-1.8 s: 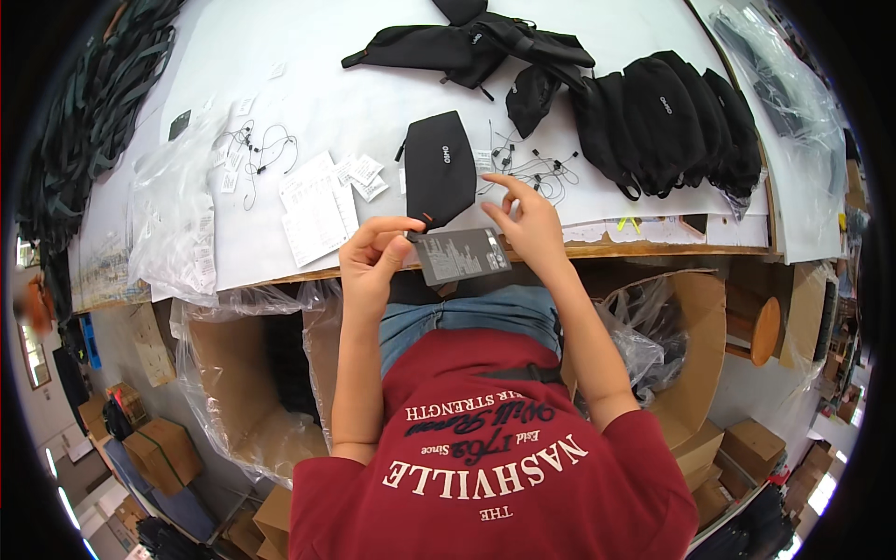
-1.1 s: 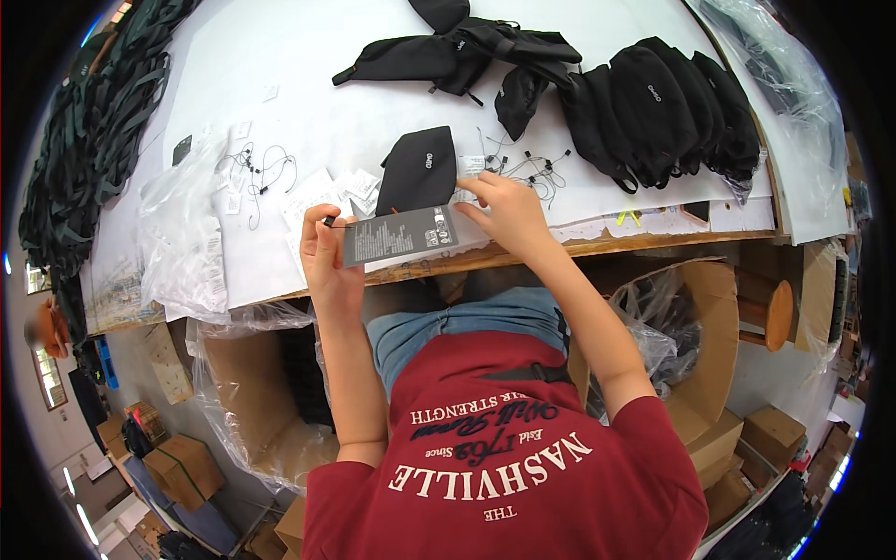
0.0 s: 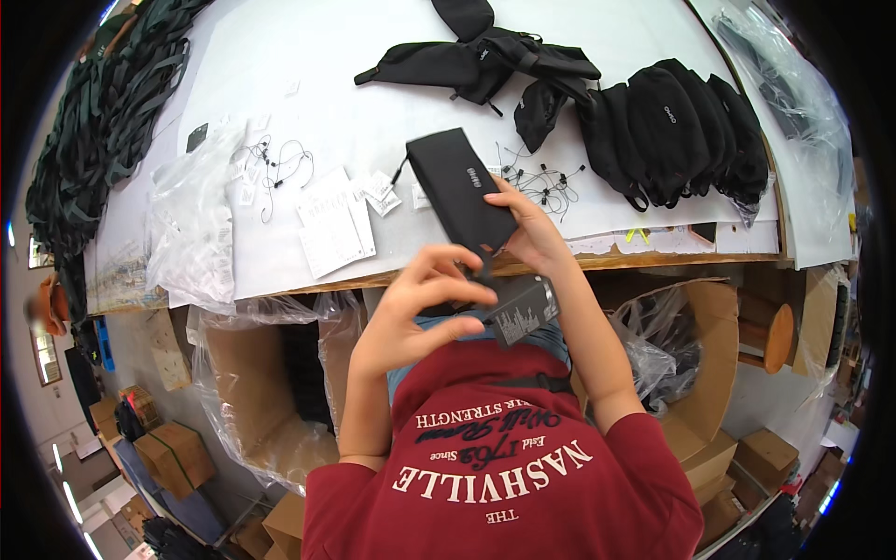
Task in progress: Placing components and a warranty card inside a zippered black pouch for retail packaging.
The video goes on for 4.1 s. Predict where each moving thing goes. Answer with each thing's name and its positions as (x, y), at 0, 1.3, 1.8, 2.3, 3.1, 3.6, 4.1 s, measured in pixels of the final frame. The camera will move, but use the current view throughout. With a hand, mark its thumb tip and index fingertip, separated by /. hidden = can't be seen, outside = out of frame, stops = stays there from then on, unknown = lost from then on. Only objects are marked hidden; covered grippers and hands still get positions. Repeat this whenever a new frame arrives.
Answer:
black zippered pouch: (459, 189) (455, 256) (440, 296) (477, 328) (477, 311) (464, 287) (464, 306)
black and white printed hang tag: (522, 311) (528, 317) (562, 320) (608, 195) (589, 180) (450, 266) hidden
left hand: (475, 327)/(476, 306) (425, 274)/(423, 260) (417, 312)/(405, 300) (473, 360)/(476, 343) (449, 328)/(440, 313) (450, 320)/(449, 307) (447, 292)/(447, 279)
right hand: (491, 191)/(476, 173) (514, 284)/(464, 277) (535, 282)/(521, 267) (615, 216)/(581, 213) (589, 183)/(597, 217) (476, 288)/(487, 279) (484, 320)/(493, 306)

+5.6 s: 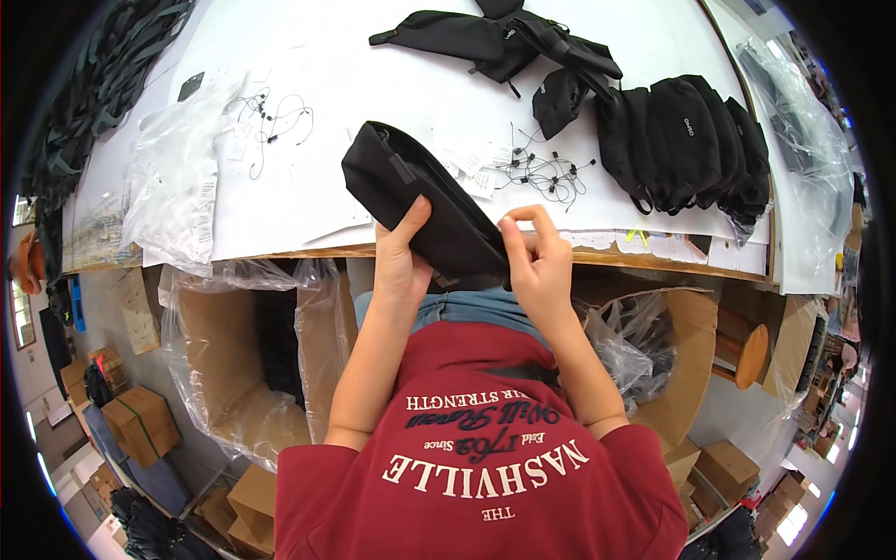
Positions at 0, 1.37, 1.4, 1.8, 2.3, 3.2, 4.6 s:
black zippered pouch: (424, 203) (406, 210) (405, 210) (458, 232) (482, 262) (417, 231) (480, 252)
left hand: (425, 198)/(419, 181) (390, 202)/(392, 182) (388, 202)/(392, 183) (459, 222)/(460, 205) (483, 244)/(490, 228) (407, 184)/(428, 201) (452, 217)/(474, 221)
right hand: (509, 222)/(511, 227) (499, 279)/(490, 246) (501, 279)/(490, 246) (522, 230)/(522, 199) (537, 201)/(546, 190) (465, 329)/(469, 316) (546, 220)/(552, 183)

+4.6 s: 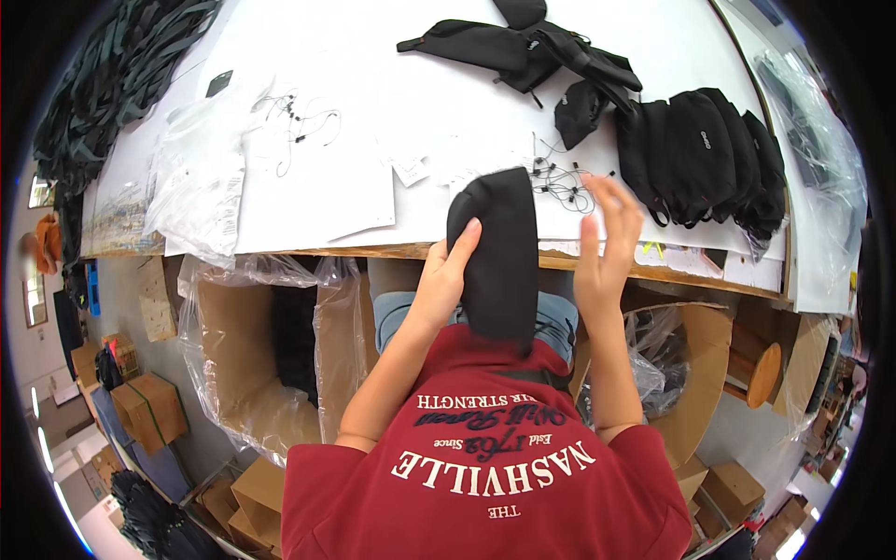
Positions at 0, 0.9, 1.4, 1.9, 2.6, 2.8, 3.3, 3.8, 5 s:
black zippered pouch: (496, 255) (507, 270) (782, 133) (682, 131) stops
black and white printed hang tag: (350, 204) (350, 204) (346, 202) (346, 198) (341, 220) (384, 239) (407, 244) (444, 259) (478, 309)
thin black tag string: hidden hidden hidden hidden hidden (545, 165) (617, 100) (470, 273) (492, 288)
left hand: (471, 222)/(492, 227) (437, 253)/(448, 235) (345, 214)/(325, 194) (347, 206)/(306, 190) (330, 216)/(315, 202) (362, 233)/(348, 210) (435, 254)/(411, 219) (457, 259)/(448, 241) (485, 283)/(489, 276)
right hand: (562, 229)/(568, 193) (566, 270)/(562, 254) (784, 172)/(796, 167) (688, 170)/(710, 152) (519, 199)/(521, 194) (529, 187)/(537, 185) (623, 94)/(631, 98) (485, 251)/(493, 244) (495, 298)/(502, 284)

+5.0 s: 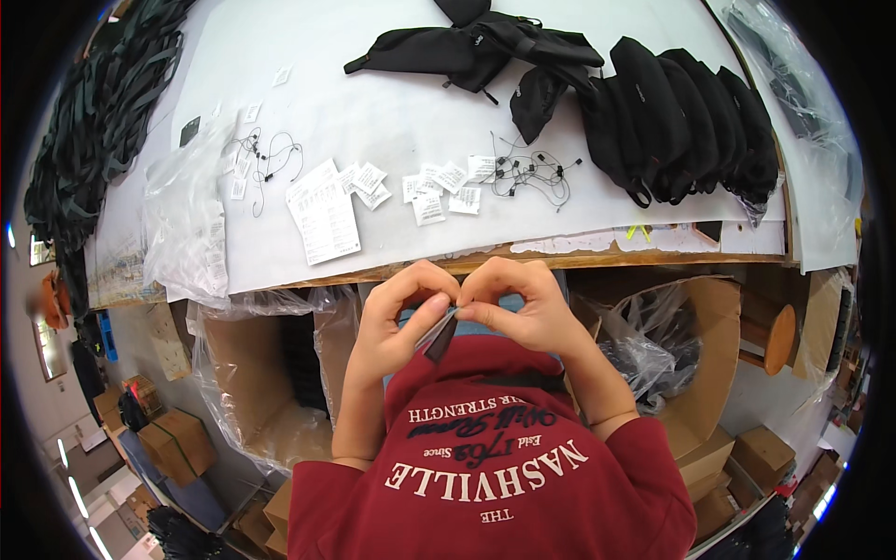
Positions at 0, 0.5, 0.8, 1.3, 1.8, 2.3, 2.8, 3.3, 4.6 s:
black zippered pouch: (417, 50) (417, 50) (420, 50) (446, 78) (451, 176) (441, 185) (441, 189) (436, 197) (438, 197)
black and white printed hang tag: (438, 333) (456, 284) (471, 284) (486, 281) (449, 286) (451, 288) (454, 293) (464, 281) (463, 296)
thin black tag string: (456, 307) (456, 249) (483, 275) (502, 303) (468, 253) (453, 256) (450, 271) (439, 298) (455, 276)
left hand: (449, 303)/(453, 295) (447, 231)/(446, 231) (370, 81)/(364, 70) (399, 134)/(399, 137) (455, 251)/(464, 240) (430, 252)/(430, 250) (437, 264)/(440, 264) (447, 278)/(451, 275) (448, 277)/(447, 279)
right hand: (461, 316)/(465, 301) (471, 273)/(473, 284) (486, 275)/(487, 283) (497, 285)/(494, 287) (472, 260)/(474, 253) (462, 267)/(466, 255) (460, 270)/(467, 268) (471, 269)/(470, 260) (466, 269)/(468, 252)

